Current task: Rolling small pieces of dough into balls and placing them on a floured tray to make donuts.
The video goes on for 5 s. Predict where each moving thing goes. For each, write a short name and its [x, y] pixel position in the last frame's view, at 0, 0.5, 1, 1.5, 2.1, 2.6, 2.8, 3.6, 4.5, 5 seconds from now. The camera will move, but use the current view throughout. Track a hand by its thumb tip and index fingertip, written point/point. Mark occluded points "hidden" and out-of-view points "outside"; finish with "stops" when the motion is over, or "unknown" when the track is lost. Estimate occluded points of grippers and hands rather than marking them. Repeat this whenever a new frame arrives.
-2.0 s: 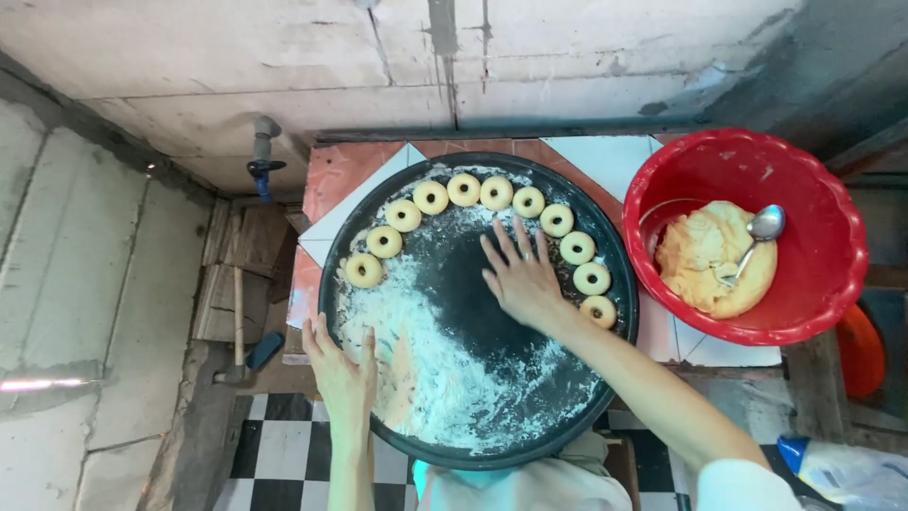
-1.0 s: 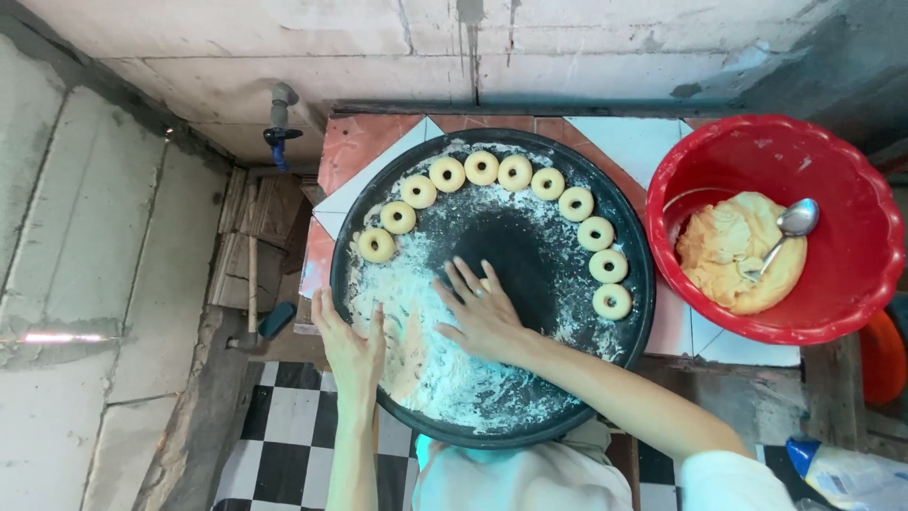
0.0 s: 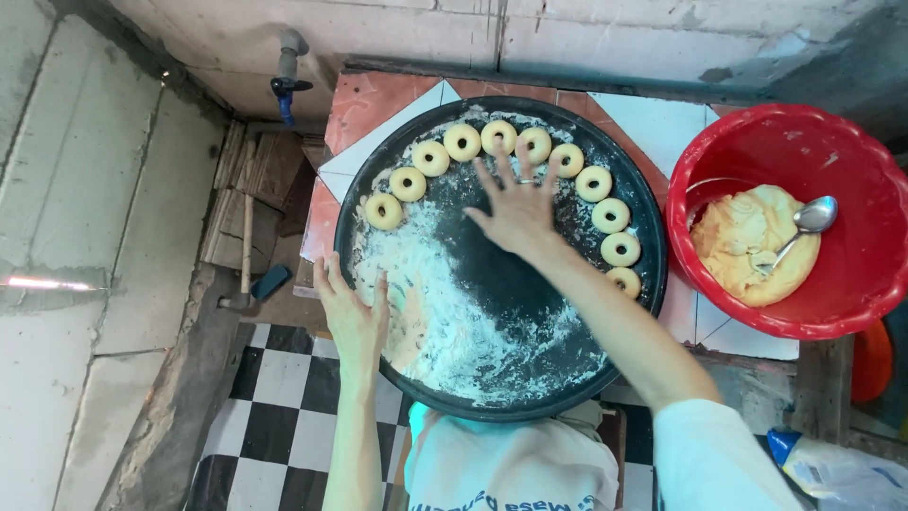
right hand: [463, 209]/[477, 163] [421, 281]/[425, 236] [496, 280]/[507, 231] [492, 208]/[509, 171] [450, 254]/[450, 216] [468, 291]/[468, 249] [456, 257]/[463, 217] [507, 220]/[524, 183] [508, 273]/[508, 233] [503, 213]/[514, 177]

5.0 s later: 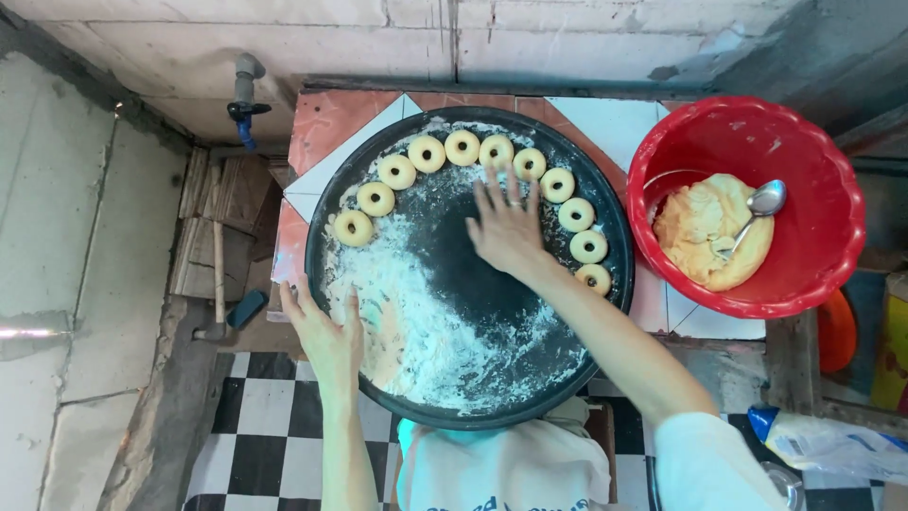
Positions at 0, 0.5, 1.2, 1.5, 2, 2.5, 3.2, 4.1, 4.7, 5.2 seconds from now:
left hand: [349, 287]/[300, 272] [357, 289]/[306, 269] [524, 232]/[499, 181] [542, 311]/[527, 249] [477, 242]/[471, 205] [505, 218]/[475, 174] [472, 214]/[449, 171] [548, 303]/[535, 255] [507, 286]/[501, 243] [477, 235]/[458, 194]
right hand: [467, 221]/[476, 184] [419, 276]/[404, 236] [593, 283]/[584, 276] [598, 275]/[589, 271] [602, 273]/[592, 272] [603, 277]/[592, 274] [599, 281]/[589, 277] [601, 281]/[590, 278] [605, 280]/[594, 272] [619, 274]/[620, 256]

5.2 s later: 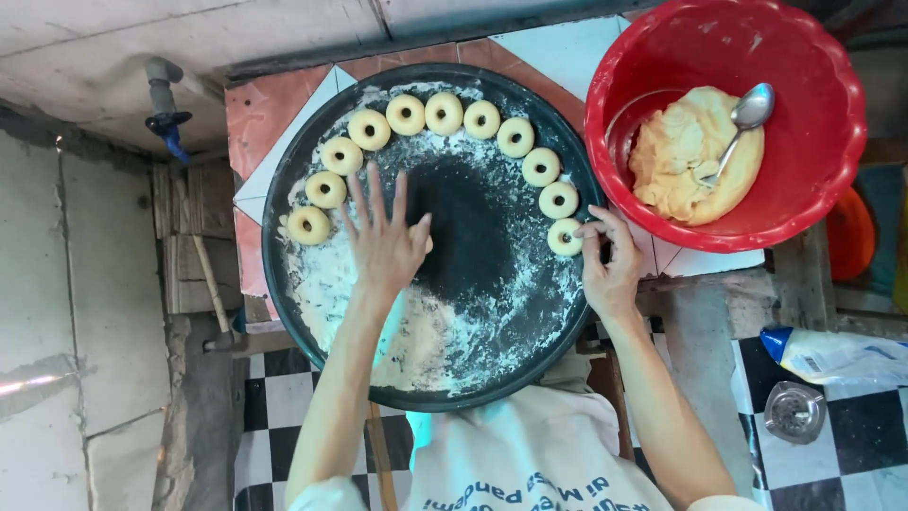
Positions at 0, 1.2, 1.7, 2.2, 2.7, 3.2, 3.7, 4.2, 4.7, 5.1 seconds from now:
left hand: [430, 214]/[403, 173] [501, 194]/[468, 148] [524, 265]/[496, 215] [414, 238]/[400, 196] [438, 190]/[411, 158] [517, 200]/[499, 158] [528, 259]/[529, 215] [461, 284]/[486, 230] [431, 196]/[397, 157] [524, 222]/[506, 171]
right hand: [589, 228]/[586, 208] [584, 236]/[575, 223] [584, 230]/[575, 220] [585, 230]/[572, 223] [586, 234]/[571, 230] stops

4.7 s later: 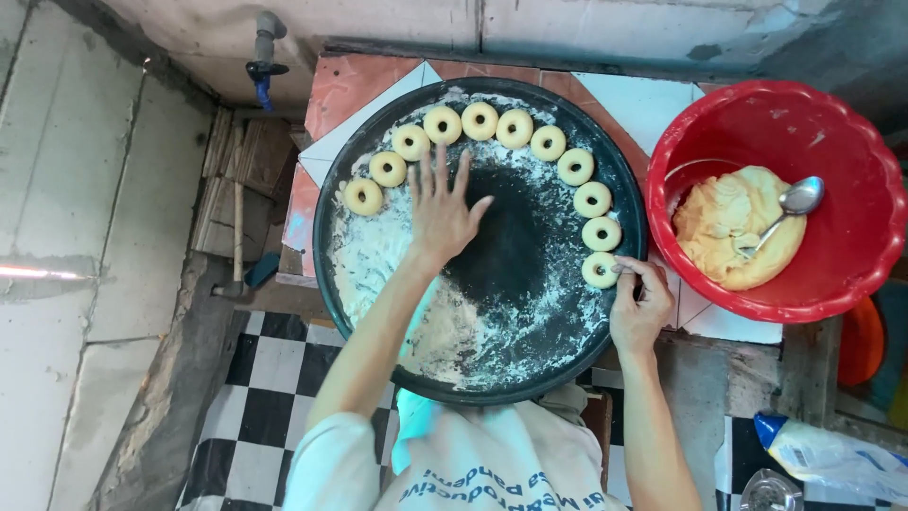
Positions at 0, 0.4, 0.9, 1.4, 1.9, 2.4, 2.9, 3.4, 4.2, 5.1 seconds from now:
left hand: [492, 195]/[470, 152] [573, 239]/[565, 190] [524, 279]/[536, 232] [474, 216]/[466, 178] [531, 186]/[506, 138] [581, 251]/[570, 196] [545, 283]/[532, 222] [502, 211]/[485, 164] [516, 255]/[497, 201] [369, 265]/[298, 237]
right hand: [626, 266]/[615, 261] [626, 267]/[613, 262] [626, 265]/[614, 260] [626, 267]/[615, 260] [626, 268]/[615, 263] [624, 267]/[613, 262] [625, 264]/[612, 260] [626, 265]/[615, 260] [622, 264]/[610, 262] [467, 217]/[461, 181]

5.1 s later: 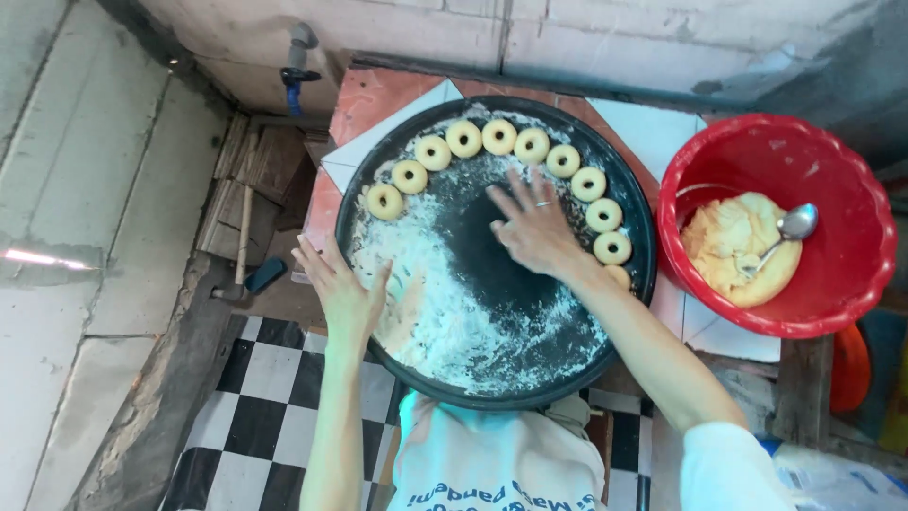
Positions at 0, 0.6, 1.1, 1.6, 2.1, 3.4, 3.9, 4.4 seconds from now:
right hand: [493, 224]/[490, 190] [459, 276]/[461, 229] [492, 229]/[500, 193] [497, 200]/[510, 166] [457, 214]/[464, 177] [520, 246]/[522, 209] [497, 219]/[509, 185] [467, 211]/[485, 173]

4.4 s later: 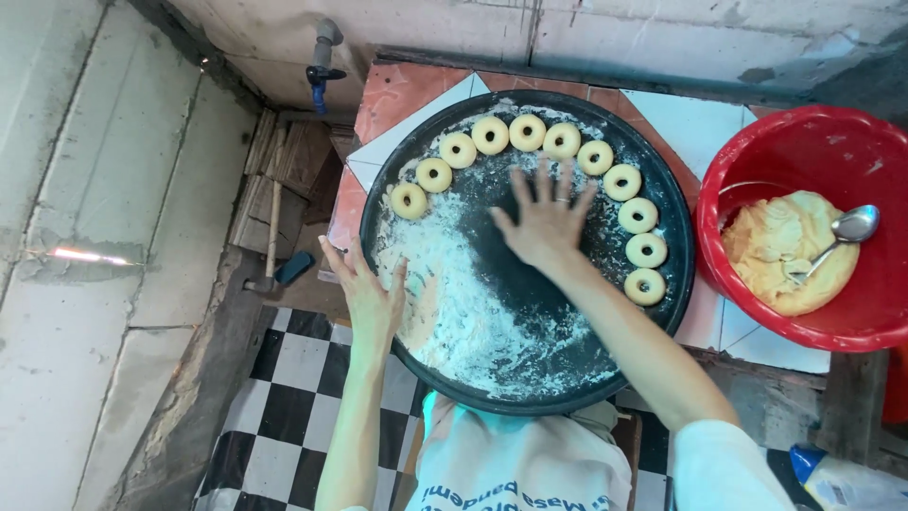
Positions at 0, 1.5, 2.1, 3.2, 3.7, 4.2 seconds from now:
left hand: [406, 257]/[355, 232] [408, 256]/[359, 232] [499, 273]/[461, 218] [547, 241]/[525, 197] [566, 221]/[548, 181] [596, 238]/[588, 190]
right hand: [494, 212]/[513, 172] [506, 287]/[508, 250] [638, 258]/[640, 269] [650, 273]/[648, 287] stops

